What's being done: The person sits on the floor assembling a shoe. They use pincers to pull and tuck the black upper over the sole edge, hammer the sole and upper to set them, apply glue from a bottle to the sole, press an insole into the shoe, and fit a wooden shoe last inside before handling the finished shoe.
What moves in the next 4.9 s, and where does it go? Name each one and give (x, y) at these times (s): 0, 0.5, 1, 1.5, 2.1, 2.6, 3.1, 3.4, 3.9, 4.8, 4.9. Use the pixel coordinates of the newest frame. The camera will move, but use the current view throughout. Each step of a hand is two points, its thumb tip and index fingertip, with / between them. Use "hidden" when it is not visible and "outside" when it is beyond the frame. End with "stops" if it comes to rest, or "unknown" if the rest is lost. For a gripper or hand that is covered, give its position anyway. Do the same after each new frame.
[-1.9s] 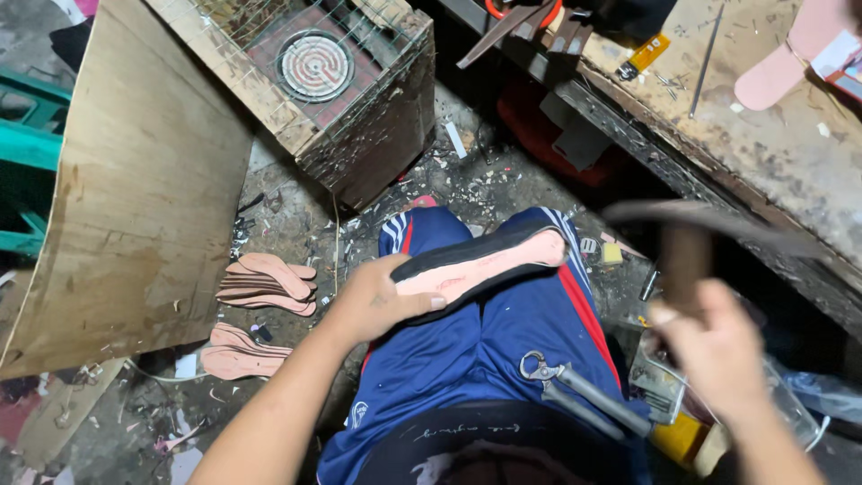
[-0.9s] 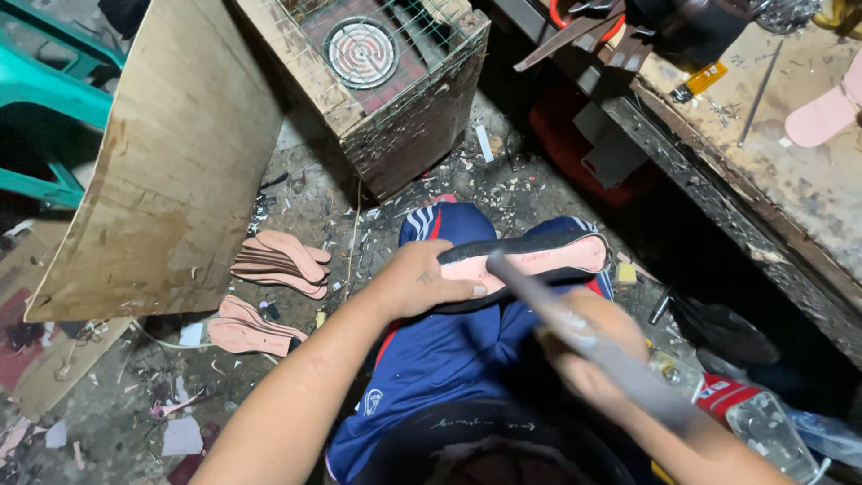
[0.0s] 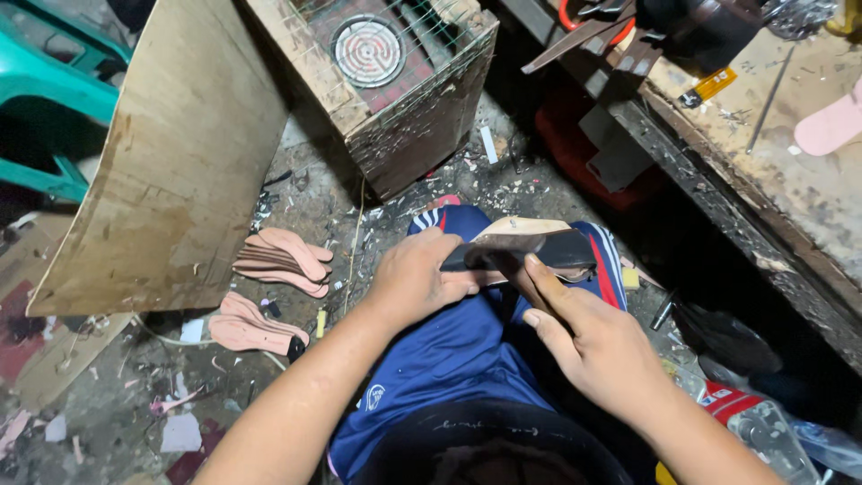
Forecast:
black shoe on wooden last: (525, 248) (511, 268) (502, 252) (516, 259) (495, 239) (496, 296) (489, 302) (487, 309) (498, 300) (492, 290) (494, 284)
hammer with wooden handle: (531, 283) (652, 283) outside outside stops
metal pincers with grey handles: (588, 394) (588, 394) (588, 394) (588, 394) (588, 394) (588, 394) hidden hidden hidden (592, 370) (567, 368)
left hand: (474, 290)/(459, 249) (463, 310)/(452, 269) (467, 285)/(457, 252) (479, 295)/(468, 239) (478, 256)/(503, 218) (465, 244)/(534, 272) (460, 243)/(520, 258) (463, 253)/(508, 258) (453, 230)/(494, 228) (498, 180)/(506, 201) (517, 181)/(522, 197)
right hand: (537, 325)/(540, 264) (643, 308)/(658, 251) outside (602, 247)/(604, 225) (606, 369)/(610, 341) (607, 391)/(606, 359) (480, 237)/(479, 204) (482, 235)/(476, 210) (537, 270)/(512, 266) (574, 420)/(559, 348) (559, 401)/(516, 334)

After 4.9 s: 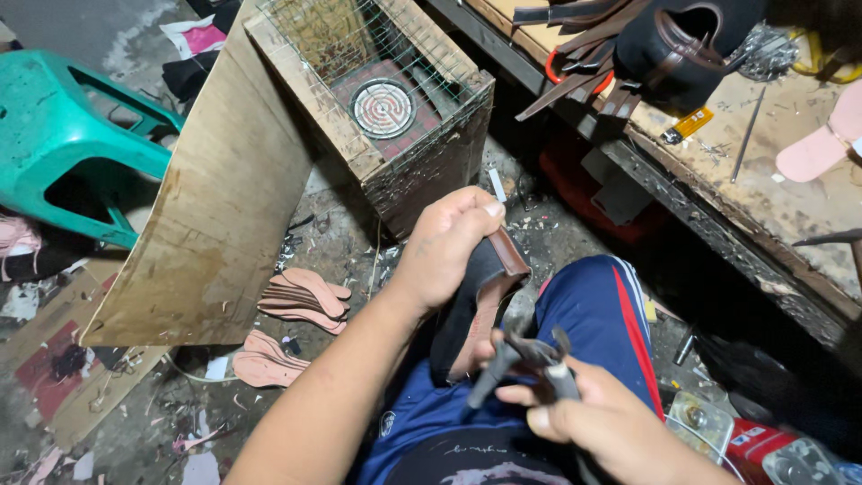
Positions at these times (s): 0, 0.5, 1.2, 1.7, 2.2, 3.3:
black shoe on wooden last: (478, 304) (492, 311) (523, 360) (504, 325) (513, 329) (442, 303)
metal pincers with grey handles: (532, 375) (547, 387) (569, 425) (576, 401) (594, 410) (774, 169)
left hand: (494, 211)/(501, 224) (505, 239)/(502, 254) (549, 314)/(537, 315) (538, 253)/(532, 268) (548, 263)/(541, 277) (392, 293)/(470, 280)
right hand: (545, 417)/(507, 354) (549, 393)/(507, 376) (584, 462)/(548, 461) (566, 368)/(502, 353) (589, 382)/(521, 367) (728, 173)/(739, 192)

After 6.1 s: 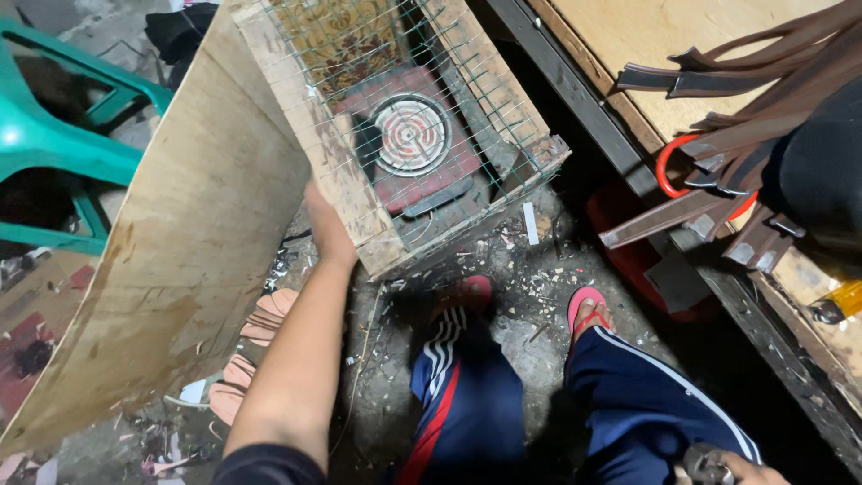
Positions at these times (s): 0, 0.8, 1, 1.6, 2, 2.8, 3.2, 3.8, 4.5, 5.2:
black shoe on wooden last: (364, 145) (438, 454) outside outside outside outside outside outside outside outside
metal pincers with grey handles: (707, 466) outside outside outside outside outside outside outside outside outside
left hand: (367, 182)/(317, 160) outside/(452, 411) outside/(472, 419) outside outside outside outside outside outside outside
right hand: (677, 470)/(698, 453) outside outside outside outside outside outside outside outside outside

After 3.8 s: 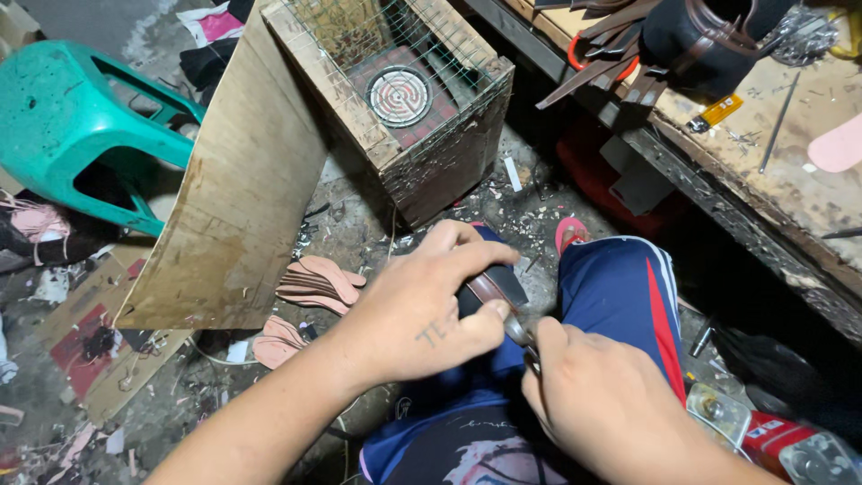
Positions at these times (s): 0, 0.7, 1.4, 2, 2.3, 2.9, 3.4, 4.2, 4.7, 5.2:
black shoe on wooden last: (490, 291) (501, 286) (521, 296) (531, 299) (515, 291) (504, 294) (499, 299) (486, 302) (521, 291) (533, 287)
metal pincers with grey handles: (528, 344) (534, 377) (558, 349) (569, 353) (539, 327) (525, 327) (518, 331) (497, 332) (488, 338) (495, 340)
left hand: (503, 316)/(509, 255) (488, 302)/(496, 256) (511, 323)/(517, 264) (521, 335)/(528, 273) (506, 313)/(515, 260) (504, 313)/(508, 269) (499, 317)/(504, 277) (475, 324)/(480, 290) (465, 308)/(476, 282) (469, 322)/(482, 284)
right hand: (528, 369)/(542, 343) (506, 378)/(483, 355) (549, 379)/(540, 360) (565, 381)/(561, 371) (530, 350)/(541, 330) (524, 349)/(541, 329) (512, 345)/(530, 331) (489, 353)/(510, 339) (498, 366)/(506, 343) (504, 363)/(510, 341)

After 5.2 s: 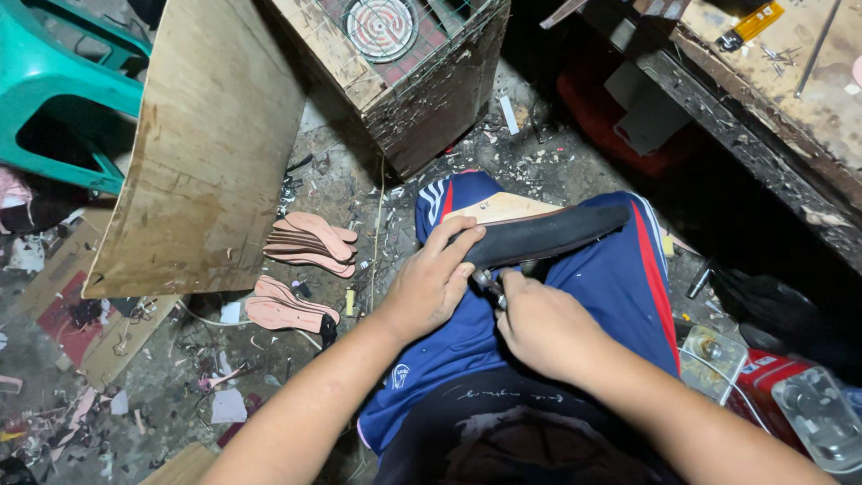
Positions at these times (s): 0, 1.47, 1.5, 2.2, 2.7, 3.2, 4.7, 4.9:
black shoe on wooden last: (536, 232) (538, 226) (539, 227) (546, 230) (561, 220) (557, 224) (558, 265) (580, 277)
hammer with wooden handle: hidden hidden hidden outside (624, 257) (568, 255) outside outside
metal pincers with grey handles: (496, 291) (577, 344) (587, 350) (621, 380) stops
left hand: (467, 272)/(481, 231) (481, 249)/(476, 216) (481, 248)/(476, 218) (488, 244)/(479, 211) (505, 268)/(498, 205) (498, 269)/(491, 204) (567, 216)/(585, 173) (615, 226)/(633, 192)
right hand: (504, 313)/(511, 290) (570, 365)/(580, 316) (580, 375)/(588, 322) (839, 238)/(848, 225) (571, 275)/(583, 272) (568, 299)/(585, 272) (731, 253)/(758, 218) (645, 257)/(663, 225)

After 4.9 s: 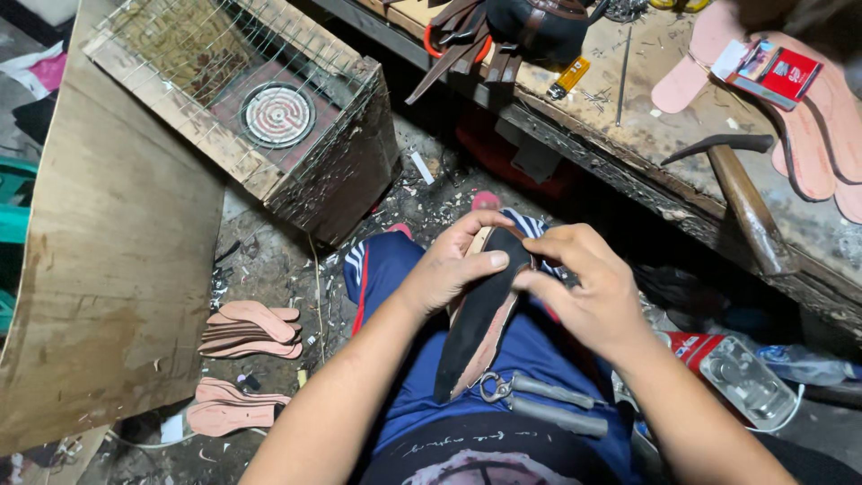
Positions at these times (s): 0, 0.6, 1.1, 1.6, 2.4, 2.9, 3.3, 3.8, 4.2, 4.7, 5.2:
black shoe on wooden last: (482, 313) (493, 311) (536, 271) (534, 264) (525, 259) (523, 258) (521, 260) (524, 263) (489, 320) (482, 326) (487, 317)
metal pincers with grey handles: (539, 400) (524, 382) (579, 291) (576, 285) (558, 276) (557, 273) (553, 269) (566, 271) (559, 269) (548, 277) (514, 337)
left hand: (501, 260)/(511, 227) (525, 284)/(528, 229) (541, 297)/(542, 236) (541, 296)/(548, 240) (533, 274)/(539, 232) (537, 266)/(542, 232) (536, 264)/(542, 237) (545, 272)/(548, 245) (542, 266)/(548, 245) (527, 272)/(532, 248) (495, 334)/(500, 288)
right hand: (527, 283)/(533, 253) (516, 415)/(521, 364) (572, 312)/(572, 271) (554, 301)/(563, 290) (561, 294)/(568, 286) (562, 292)/(572, 287) (558, 292)/(570, 288) (563, 299)/(578, 297) (558, 294)/(577, 297) (538, 295)/(550, 288) (524, 354)/(527, 334)

